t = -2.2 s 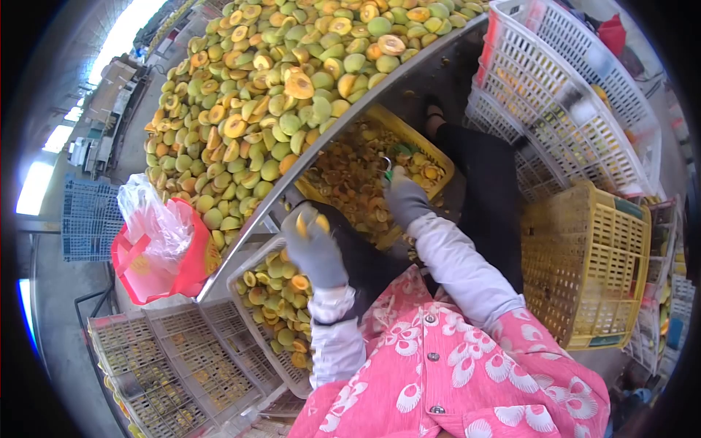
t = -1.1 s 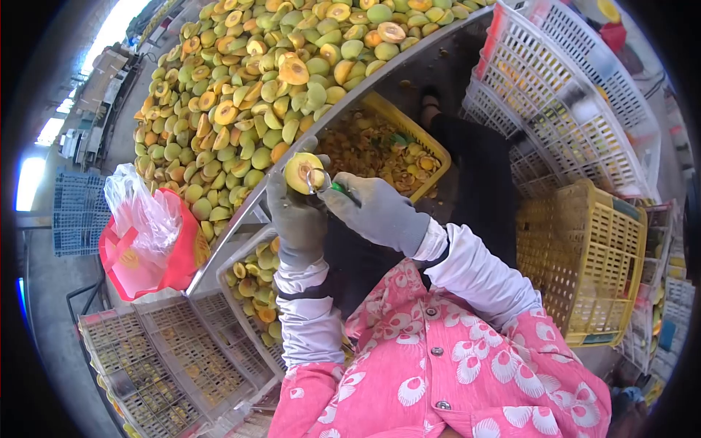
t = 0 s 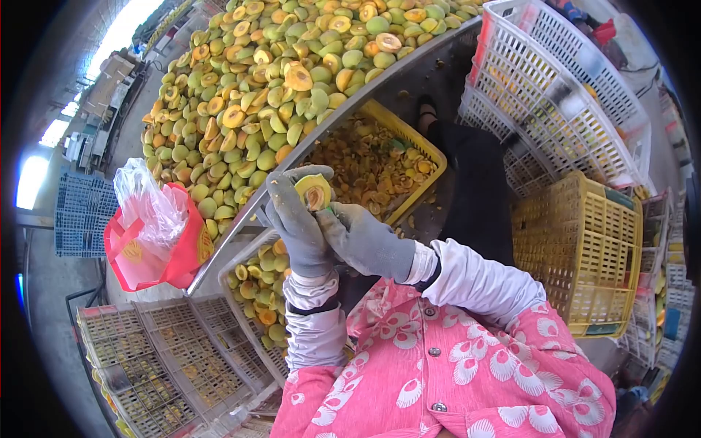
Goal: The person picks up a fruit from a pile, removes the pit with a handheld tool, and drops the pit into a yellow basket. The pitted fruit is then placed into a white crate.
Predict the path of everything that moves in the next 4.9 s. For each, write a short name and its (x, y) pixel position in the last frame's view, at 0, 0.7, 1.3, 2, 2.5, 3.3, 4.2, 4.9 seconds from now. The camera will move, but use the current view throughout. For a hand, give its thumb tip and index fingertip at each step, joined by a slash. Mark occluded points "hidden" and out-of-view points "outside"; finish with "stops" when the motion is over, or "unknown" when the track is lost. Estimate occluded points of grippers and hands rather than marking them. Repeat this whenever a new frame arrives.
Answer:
green-handled pitting tool: (328, 208) (339, 217) (356, 176) (387, 183) (354, 164) (356, 208) (357, 217) (356, 181)
yellow-green fruit half: (313, 193) (330, 188) (323, 193) hidden hidden hidden hidden hidden
yellow-green fruit half: hidden hidden hidden hidden (333, 190) (338, 194) (348, 200) (332, 184)
fruit pit: (314, 197) (336, 176) (346, 167) hidden hidden hidden hidden hidden
fruit pit: hidden hidden hidden hidden hidden (343, 197) hidden (346, 172)
left hand: (273, 177)/(319, 176) (296, 169)/(339, 173) (298, 178)/(312, 181) (260, 141)/(248, 138) (318, 177)/(340, 166) (308, 185)/(338, 169) (338, 176)/(364, 190) (313, 170)/(328, 165)
right hand: (314, 205)/(310, 219) (339, 198)/(351, 233) (360, 183)/(367, 179) (378, 184)/(389, 186) (341, 169)/(342, 175) (346, 215)/(351, 209) (354, 214)/(364, 245) (352, 193)/(362, 183)

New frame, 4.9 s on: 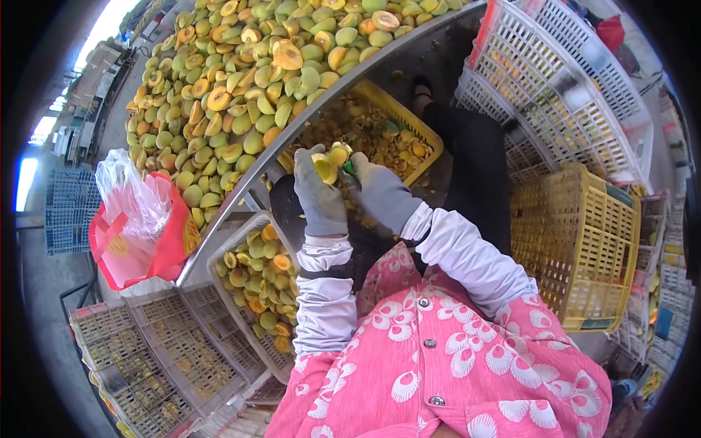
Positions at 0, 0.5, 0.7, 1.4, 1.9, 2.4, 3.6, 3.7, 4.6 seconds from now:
green-handled pitting tool: (349, 165) (363, 158) (371, 167) (325, 187) (337, 197) (343, 210) (348, 167) (347, 167) (381, 161)
yellow-green fruit half: hidden hidden hidden (305, 172) (314, 187) (324, 195) (317, 173) (323, 173) hidden
fruit pit: hidden hidden hidden (307, 176) (319, 188) (326, 199) (335, 156) (333, 158) hidden
left hand: (303, 155)/(319, 148) (220, 230)/(214, 230) (228, 154)/(216, 157) (286, 161)/(300, 152) (275, 186)/(308, 155) (286, 181)/(324, 166) (292, 158)/(322, 151) (301, 157)/(322, 152) (255, 140)/(243, 129)
right hand: (345, 178)/(355, 167) (354, 164)/(358, 174) (357, 166)/(358, 173) (315, 195)/(323, 192) (326, 205)/(330, 204) (330, 215)/(330, 234) (342, 179)/(352, 173) (345, 179)/(355, 171) (377, 165)/(384, 165)

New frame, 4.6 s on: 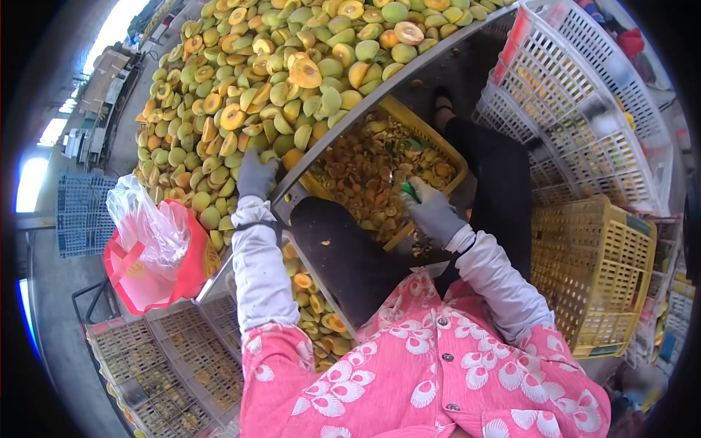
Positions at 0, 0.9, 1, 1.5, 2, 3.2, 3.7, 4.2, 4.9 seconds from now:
green-handled pitting tool: (406, 188) (354, 244) (361, 250) (362, 248) (374, 203) hidden hidden (428, 221) (403, 232)
yellow-green fruit half: (268, 159) (339, 252) (350, 255) (362, 232) (353, 219) hidden hidden hidden hidden
fruit pit: hidden (341, 239) (347, 243) (355, 229) hidden hidden hidden hidden hidden
left hand: (274, 162)/(260, 150) (292, 232)/(325, 197) (315, 227)/(344, 205) (328, 201)/(375, 196) (326, 194)/(344, 191) unknown
right hand: (403, 194)/(409, 192) (347, 252)/(346, 238) (351, 259)/(349, 259) (368, 236)/(376, 276) (370, 212)/(381, 202) unknown

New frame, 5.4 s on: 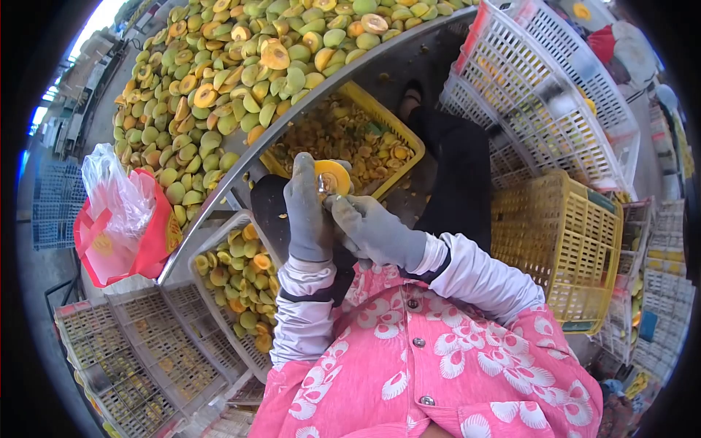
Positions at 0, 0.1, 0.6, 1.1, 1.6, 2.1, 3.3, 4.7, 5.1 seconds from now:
green-handled pitting tool: (334, 198) (330, 194) (327, 176) (337, 150) (373, 163) (362, 168) (307, 143) (370, 172) (365, 181)
orange fruit half: (332, 178) (335, 176) (324, 154) (313, 151) (259, 268) hidden hidden hidden hidden
orange fruit half: hidden hidden hidden hidden hidden hidden (272, 105) (372, 148) (362, 156)
fruit pit: (326, 183) (324, 182) (320, 157) hidden hidden hidden hidden hidden hidden
left hand: (295, 157)/(335, 164) (300, 151)/(341, 163) (300, 140)/(337, 144) (287, 139)/(307, 140) (257, 261)/(253, 263) (217, 210)/(212, 204) (259, 102)/(269, 91) (350, 123)/(371, 117) (336, 124)/(373, 133)
right hand: (335, 198)/(328, 215) (336, 192)/(330, 227) (330, 160)/(339, 190) (331, 157)/(343, 157) (365, 168)/(376, 166) (354, 177)/(367, 175) (300, 149)/(308, 158) (364, 169)/(348, 171) (352, 179)/(346, 190)

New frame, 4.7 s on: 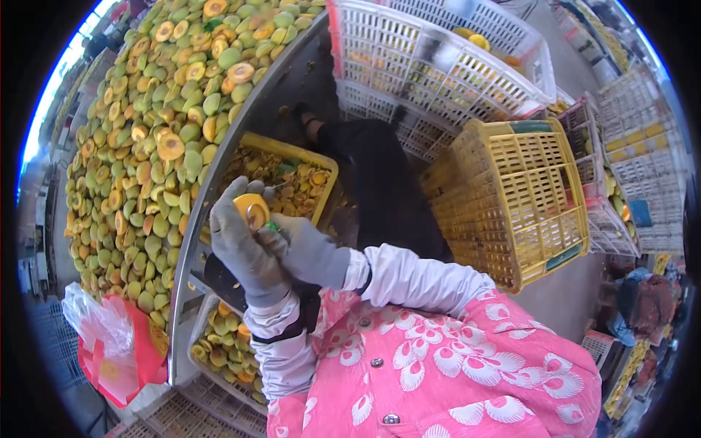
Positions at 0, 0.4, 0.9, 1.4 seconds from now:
green-handled pitting tool: (269, 227) (269, 237) (266, 241) (273, 252)
orange fruit half: (251, 211) (251, 220) (247, 229) (261, 224)
left hand: (219, 203)/(241, 182) (214, 205)/(253, 193) (215, 221)/(239, 198) (235, 208)/(269, 205)
right hand: (258, 230)/(255, 233) (253, 243)/(261, 250) (250, 246)/(263, 259) (271, 231)/(289, 265)

